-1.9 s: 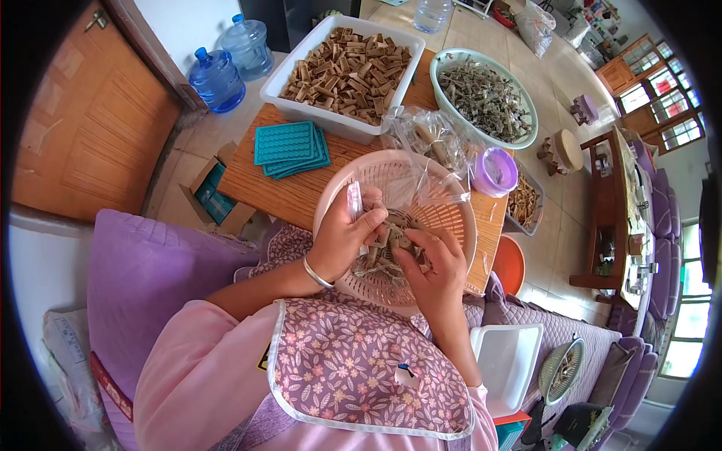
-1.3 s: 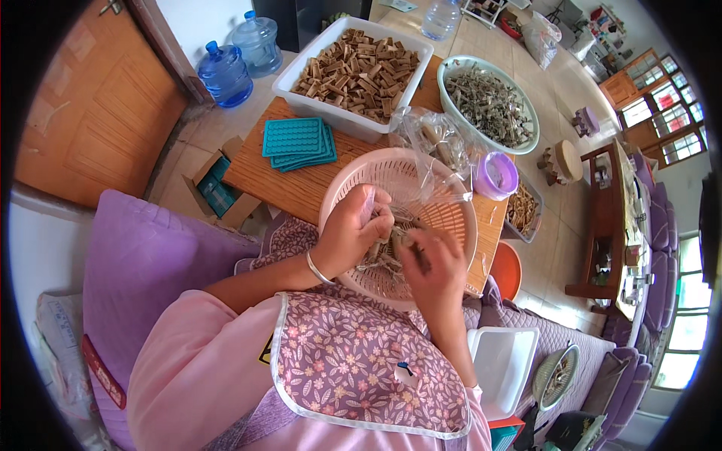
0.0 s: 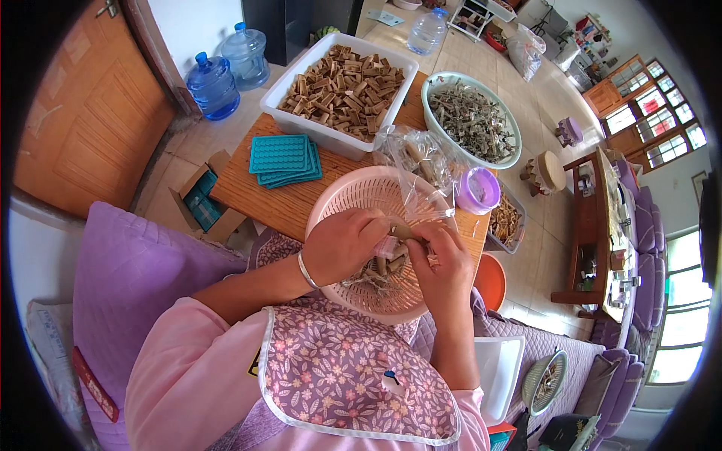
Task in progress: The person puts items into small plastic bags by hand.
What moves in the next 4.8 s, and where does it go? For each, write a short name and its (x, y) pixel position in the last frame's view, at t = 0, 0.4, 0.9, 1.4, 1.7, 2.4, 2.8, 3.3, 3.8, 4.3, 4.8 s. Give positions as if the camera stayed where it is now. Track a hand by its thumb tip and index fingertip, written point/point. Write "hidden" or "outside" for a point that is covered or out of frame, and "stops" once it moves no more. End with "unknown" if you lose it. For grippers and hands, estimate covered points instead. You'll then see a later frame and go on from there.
bunch of small zip bags: (386, 246) (385, 246) (374, 235) (372, 238) (370, 249) (365, 241) (366, 240) (358, 255) (373, 263) (393, 237) (381, 236)
small clear zip bag: (393, 227) (393, 235) (390, 243) (387, 240) (390, 249) (388, 259) (389, 259) (385, 276) (392, 277) (431, 210) (417, 180)
brown paper-wrapped bundle: (403, 231) (401, 241) (392, 242) (391, 246) (390, 249) (388, 255) (389, 255) (382, 275) (391, 278) (428, 214) hidden
left hand: (381, 245)/(385, 227) (381, 252)/(390, 224) (385, 256)/(389, 223) (380, 262)/(393, 204) (376, 272)/(393, 215) (386, 268)/(388, 237) (389, 264)/(390, 242) (380, 264)/(379, 263) (377, 260)/(390, 258) (396, 233)/(408, 219) (397, 181)/(396, 177)
right hand: (414, 243)/(420, 231) (402, 244)/(407, 232) (404, 246)/(401, 235) (401, 243)/(401, 231) (404, 247)/(409, 240) (405, 266)/(410, 264) (404, 262)/(410, 260) (406, 269)/(417, 254) (417, 267)/(415, 261) (462, 197)/(464, 187) (429, 182)/(419, 168)

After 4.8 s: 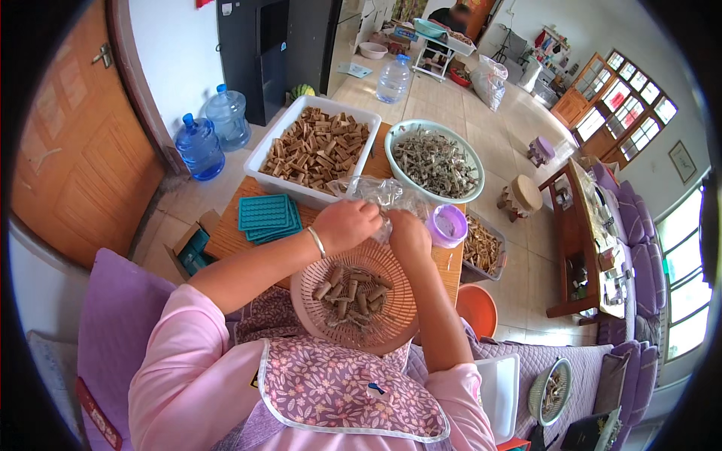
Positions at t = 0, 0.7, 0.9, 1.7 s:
bunch of small zip bags: (355, 276) (339, 275) (343, 288) (335, 280)
left hand: (365, 228)/(364, 224) (356, 285)/(363, 279) (357, 276)/(366, 271) (344, 280)/(354, 274)
right hand: (395, 224)/(385, 213) (504, 260)/(507, 252) (451, 278)/(459, 270) (385, 289)/(395, 286)

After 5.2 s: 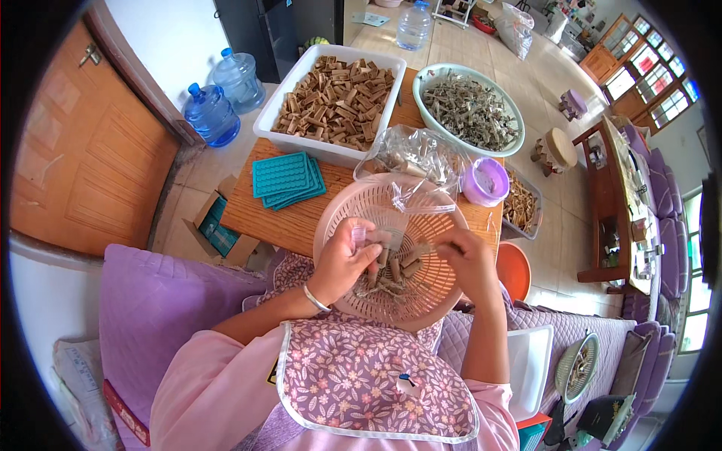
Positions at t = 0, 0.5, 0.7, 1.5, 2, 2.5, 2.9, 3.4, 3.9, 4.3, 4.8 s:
bunch of small zip bags: (358, 237) (386, 242) (377, 238) (367, 226) (389, 234) (387, 243) (396, 236) (396, 244) (395, 252) stops
small clear zip bag: (389, 230) (405, 243) (407, 228) (403, 204) (418, 219) (408, 234) (400, 222) (408, 236) (408, 243) (409, 237) (416, 248)
brown paper-wrapped bundle: (422, 249) (406, 246) (401, 253) (389, 231) (410, 238) (413, 247) (440, 245) (416, 240) (419, 231) (417, 244) (422, 245)
left hand: (377, 247)/(371, 230) (399, 222)/(416, 230) (393, 226)/(399, 221) (398, 233)/(381, 203) (415, 248)/(401, 213) (416, 257)/(402, 226) (394, 249)/(394, 230) (395, 257)/(397, 242) (404, 252)/(398, 239) (404, 253)/(400, 233) (405, 266)/(410, 232)
right hand: (443, 249)/(438, 243) (454, 238)/(453, 228) (455, 238)/(457, 232) (419, 265)/(418, 261) (422, 254)/(426, 242) (426, 259)/(431, 249) (443, 258)/(452, 243) (426, 252)/(432, 237) (432, 243)/(436, 240) (424, 252)/(433, 247) (419, 252)/(426, 240)

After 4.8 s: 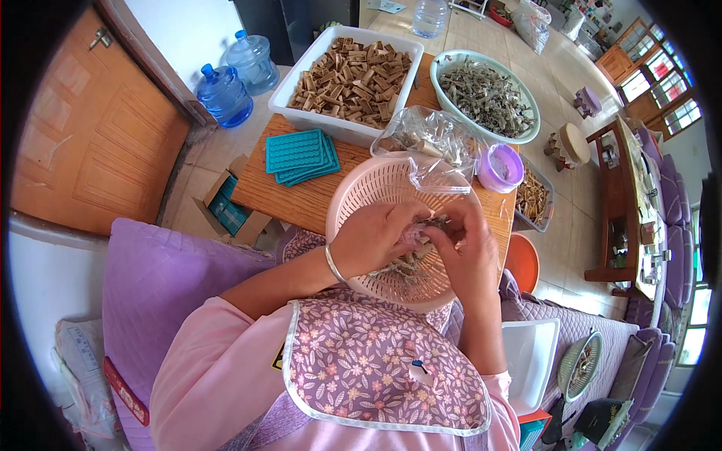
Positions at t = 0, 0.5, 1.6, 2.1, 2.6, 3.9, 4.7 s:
bunch of small zip bags: (411, 235) (408, 220) (404, 217) (411, 233) (407, 219) (408, 224) (405, 256)
small clear zip bag: (430, 228) (427, 231) (424, 244) (426, 246) (419, 250) (422, 240) (422, 259)
brown paper-wrapped bundle: (437, 224) (432, 225) (436, 225) (434, 227) (424, 244) hidden hidden
left hand: (418, 245)/(424, 211) (427, 245)/(423, 205) (425, 236)/(420, 216) (417, 239)/(420, 227) (419, 233)/(419, 225) (426, 250)/(427, 199) (409, 270)/(423, 244)
right hand: (433, 232)/(440, 220) (443, 230)/(446, 210) (451, 220)/(447, 206) (449, 219)/(445, 208) (443, 230)/(434, 223) (442, 230)/(425, 217) (438, 236)/(440, 228)

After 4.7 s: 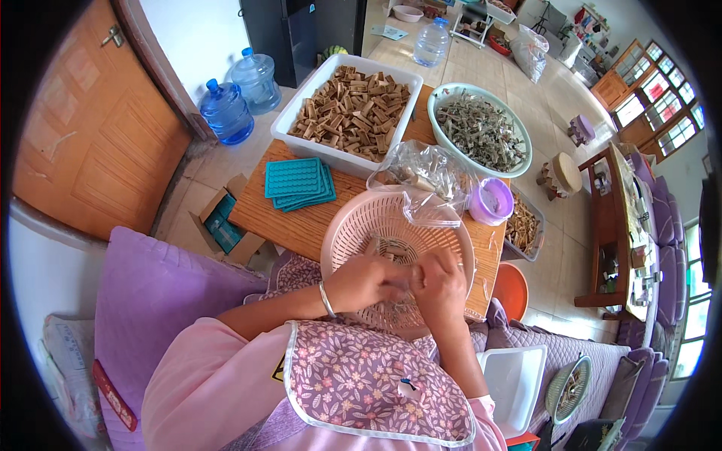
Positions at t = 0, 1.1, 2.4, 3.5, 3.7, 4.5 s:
bunch of small zip bags: (395, 284) (402, 303) (382, 251) (391, 273) (387, 255) (382, 258)
small clear zip bag: (411, 288) hidden (405, 269) (415, 280) (420, 263) (430, 185)
brown paper-wrapped bundle: hidden hidden (405, 271) (415, 281) (420, 264) hidden
left hand: (398, 298)/(412, 273) (396, 310)/(413, 290) (403, 262)/(404, 253) (390, 268)/(406, 269) (388, 257)/(403, 255) (394, 271)/(401, 266)
right hand: (427, 266)/(429, 259) (441, 270)/(445, 265) (419, 271)/(425, 267) (438, 265)/(435, 260) (444, 248)/(447, 250) (444, 175)/(449, 176)

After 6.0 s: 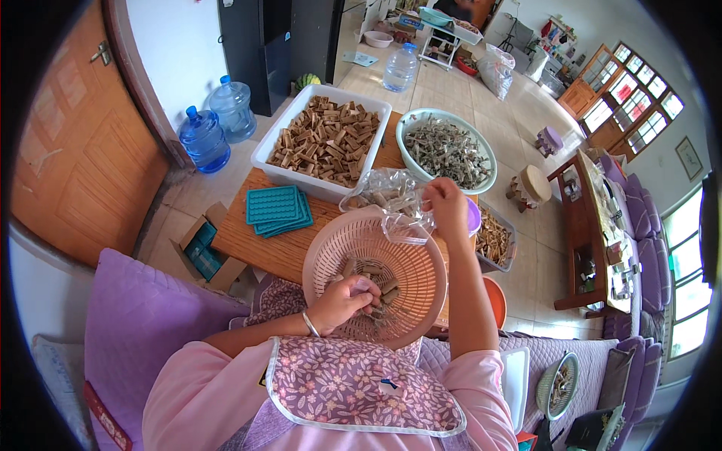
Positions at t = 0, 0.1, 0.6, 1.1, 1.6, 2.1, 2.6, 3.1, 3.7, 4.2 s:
bunch of small zip bags: (360, 289) (358, 284) (352, 291) (357, 274) (352, 271) (357, 283) (361, 273) (341, 262) (337, 260) (357, 267)
small clear zip bag: hidden hidden hidden hidden (367, 288) (390, 270) (379, 275) (371, 260) (368, 261) (381, 273)
left hand: (372, 297)/(377, 293) (370, 297)/(376, 293) (370, 284)/(376, 282) (366, 271)/(368, 255) (352, 260)/(363, 250) (372, 291)/(376, 267) (368, 284)/(373, 279) (355, 267)/(357, 265) (352, 265)/(356, 262) (378, 278)/(376, 266)
right hand: (429, 189)/(427, 189) (450, 188)/(448, 188) (456, 256)/(465, 253) (372, 287)/(377, 275) (385, 283)/(387, 271) (394, 284)/(406, 269) (408, 271)/(411, 255) (389, 291)/(386, 290) (410, 297)/(411, 286) (409, 290)/(412, 278)

